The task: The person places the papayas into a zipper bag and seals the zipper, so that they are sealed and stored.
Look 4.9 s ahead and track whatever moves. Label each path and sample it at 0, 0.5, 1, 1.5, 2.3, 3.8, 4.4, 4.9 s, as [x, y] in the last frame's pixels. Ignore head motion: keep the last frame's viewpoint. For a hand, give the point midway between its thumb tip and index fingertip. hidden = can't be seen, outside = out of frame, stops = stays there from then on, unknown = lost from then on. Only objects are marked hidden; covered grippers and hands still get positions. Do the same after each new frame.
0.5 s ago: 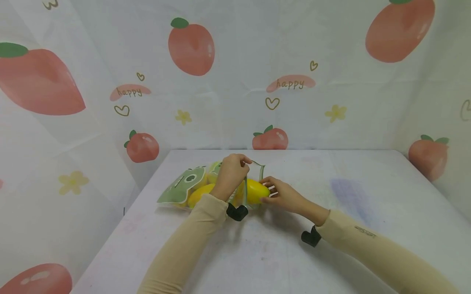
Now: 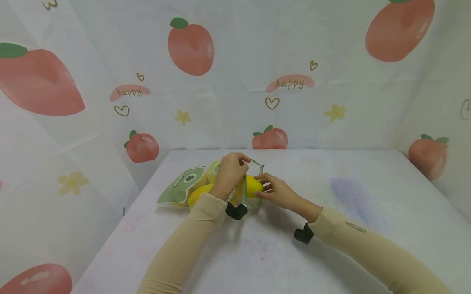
left hand: [245, 165] [245, 164] [246, 165] [246, 165] [246, 165] [247, 163] [243, 156] [216, 164]
right hand: [252, 187] [253, 183] [254, 185] [255, 186] [263, 182] [247, 210] stops

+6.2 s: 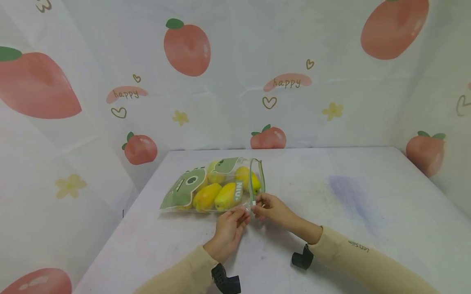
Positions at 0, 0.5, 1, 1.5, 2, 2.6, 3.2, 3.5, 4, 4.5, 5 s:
clear zipper bag with green dinosaur print: [215, 188] [215, 187] [214, 189] [213, 188] [217, 191] [222, 193] [227, 195] [230, 197] stops
yellow papaya: [248, 180] [248, 180] [248, 180] [243, 176] [245, 176] [248, 177] [253, 179] [258, 183] stops
left hand: [242, 208] [243, 209] [243, 211] [245, 216] [248, 222] [252, 229] [257, 234] [258, 245] [206, 180] [169, 152] [172, 165]
right hand: [251, 209] [251, 208] [246, 203] [251, 190] [258, 176] [268, 166] [273, 165] [275, 166] [277, 174] [274, 187] [274, 191]

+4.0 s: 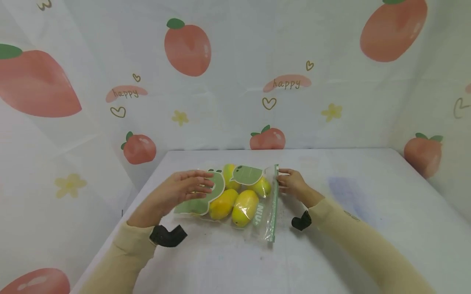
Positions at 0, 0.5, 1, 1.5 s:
left hand: [207, 180] [170, 152] [172, 165] unknown
right hand: [276, 174] [273, 188] [274, 192] unknown

